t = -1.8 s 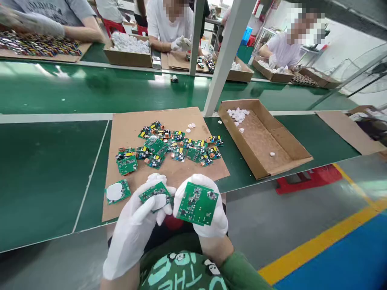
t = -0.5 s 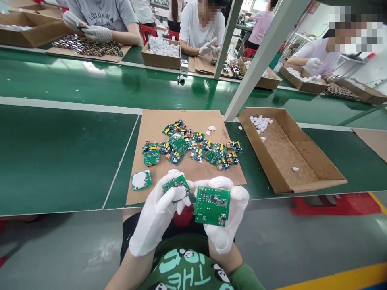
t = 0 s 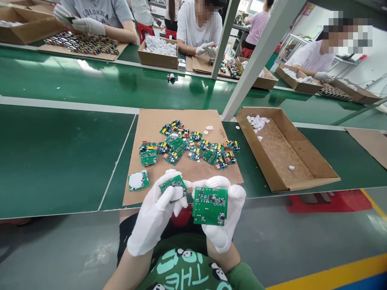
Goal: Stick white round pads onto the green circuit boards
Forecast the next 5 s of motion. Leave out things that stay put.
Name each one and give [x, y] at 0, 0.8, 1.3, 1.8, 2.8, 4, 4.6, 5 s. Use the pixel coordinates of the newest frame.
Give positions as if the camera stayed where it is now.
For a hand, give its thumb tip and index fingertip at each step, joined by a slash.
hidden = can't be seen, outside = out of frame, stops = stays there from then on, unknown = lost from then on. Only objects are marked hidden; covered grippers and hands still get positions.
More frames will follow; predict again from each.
green circuit board: [210, 206] [211, 208] [211, 208] [212, 207] [212, 205] [211, 207] [226, 205] [228, 204]
left hand: [173, 184]/[178, 174] [178, 184]/[178, 175] [181, 186]/[183, 180] [187, 189]/[183, 192] [184, 187]/[183, 187] [176, 182]/[180, 176] [176, 183]/[181, 175] [177, 179]/[176, 169]
right hand: [207, 230]/[229, 195] [208, 232]/[230, 197] [207, 232]/[229, 196] [209, 230]/[231, 196] [210, 228]/[231, 194] [210, 230]/[228, 196] [245, 215]/[226, 185] [248, 214]/[227, 184]

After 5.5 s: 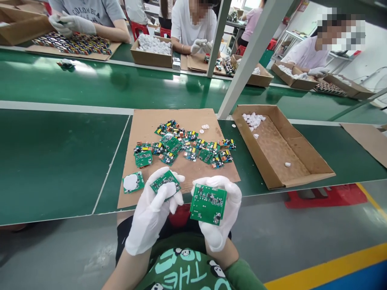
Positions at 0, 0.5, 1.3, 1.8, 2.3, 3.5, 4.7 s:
green circuit board: [208, 204] [203, 208] [208, 205] [204, 205] [201, 204] [200, 210] [198, 171]
left hand: [170, 182]/[168, 169] [174, 185]/[171, 173] [177, 184]/[173, 174] [174, 186]/[170, 174] [173, 184]/[175, 175] [165, 181]/[167, 189] [162, 183]/[177, 173]
right hand: [208, 230]/[228, 187] [187, 220]/[221, 209] [198, 213]/[229, 197] [195, 217]/[224, 196] [192, 218]/[221, 196] [207, 230]/[216, 192] [173, 208]/[176, 170]

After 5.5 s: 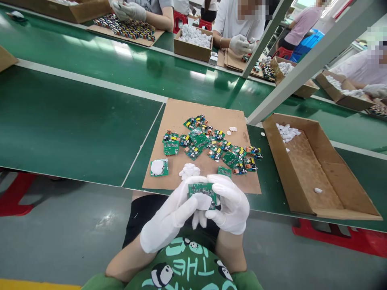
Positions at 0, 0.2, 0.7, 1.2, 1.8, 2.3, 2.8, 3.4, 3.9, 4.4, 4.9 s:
green circuit board with white pad: [202, 196] [201, 197] [202, 201] [204, 202] [203, 205] [203, 206] [201, 208] [201, 210] [201, 210] [202, 206] [201, 201]
left hand: [202, 193]/[206, 193] [202, 193]/[204, 198] [201, 199]/[210, 184] [206, 203]/[211, 182] [201, 202]/[211, 179] [198, 200]/[210, 178] [202, 208]/[208, 179] [203, 212]/[211, 182] [203, 209]/[211, 182] [195, 205]/[210, 176] [183, 184]/[194, 177]
right hand: [208, 213]/[217, 187] [205, 214]/[215, 189] [204, 221]/[215, 194] [205, 221]/[215, 196] [205, 226]/[215, 198] [205, 229]/[217, 200] [190, 231]/[204, 200] [188, 238]/[199, 201] [204, 234]/[216, 200] [206, 232]/[219, 195] [205, 231]/[220, 190]

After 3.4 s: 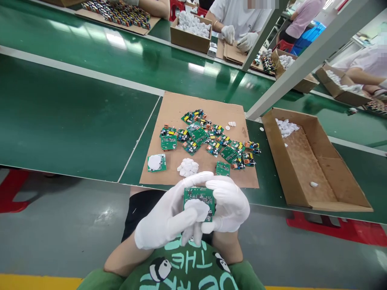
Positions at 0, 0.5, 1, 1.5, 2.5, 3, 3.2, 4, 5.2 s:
green circuit board with white pad: [199, 205] [199, 205] [199, 201] [196, 195] [193, 191] [191, 195] [179, 187] [175, 173] [175, 173]
clump of white pads: [187, 168] [187, 168] [187, 168] [187, 168] [187, 168] [187, 168] [187, 168] [188, 167] [196, 173]
left hand: [202, 207]/[209, 176] [201, 204]/[209, 177] [193, 200]/[209, 171] [181, 179]/[192, 172] [184, 181]/[190, 175] [182, 205]/[184, 177] [154, 158]/[148, 143] [167, 147]/[172, 141] unknown
right hand: [187, 232]/[197, 196] [202, 228]/[215, 194] [205, 226]/[218, 190] [203, 225]/[219, 185] [198, 219]/[215, 181] [192, 213]/[199, 185] [174, 202]/[181, 180] [190, 175]/[190, 155] [196, 176]/[192, 160]

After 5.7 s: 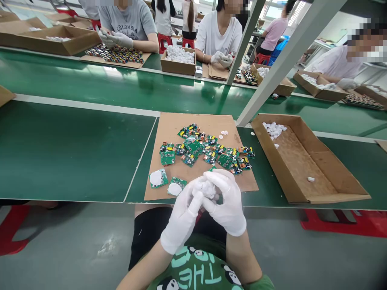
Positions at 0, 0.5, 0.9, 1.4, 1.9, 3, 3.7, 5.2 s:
green circuit board: [167, 158] [167, 158] [167, 158] [167, 158] [167, 158] [190, 169] [198, 186] [203, 194]
clump of white pads: [207, 189] [199, 202] [196, 195] [197, 196] hidden [200, 170] stops
left hand: [202, 190]/[208, 180] [206, 205]/[206, 203] [209, 201]/[195, 198] [205, 207]/[199, 196] [210, 187]/[202, 171] [191, 178]/[180, 157] [189, 186]/[190, 184] [189, 190]/[193, 185]
right hand: [204, 194]/[206, 178] [209, 193]/[201, 190] [204, 187]/[201, 183] unknown

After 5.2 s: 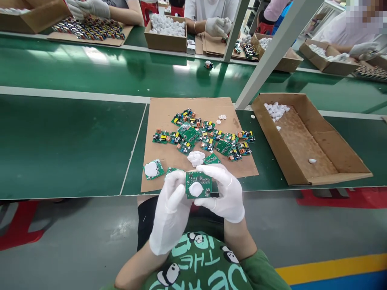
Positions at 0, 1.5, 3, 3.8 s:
green circuit board: [199, 184] [189, 207] [193, 204] [191, 206]
white round pad: [196, 189] [191, 214] [190, 210] [188, 212]
left hand: [183, 182]/[188, 176] [198, 205]/[201, 190] unknown
right hand: [192, 203]/[202, 169] [187, 232]/[193, 193] [193, 220]/[190, 210] [193, 231]/[204, 201]

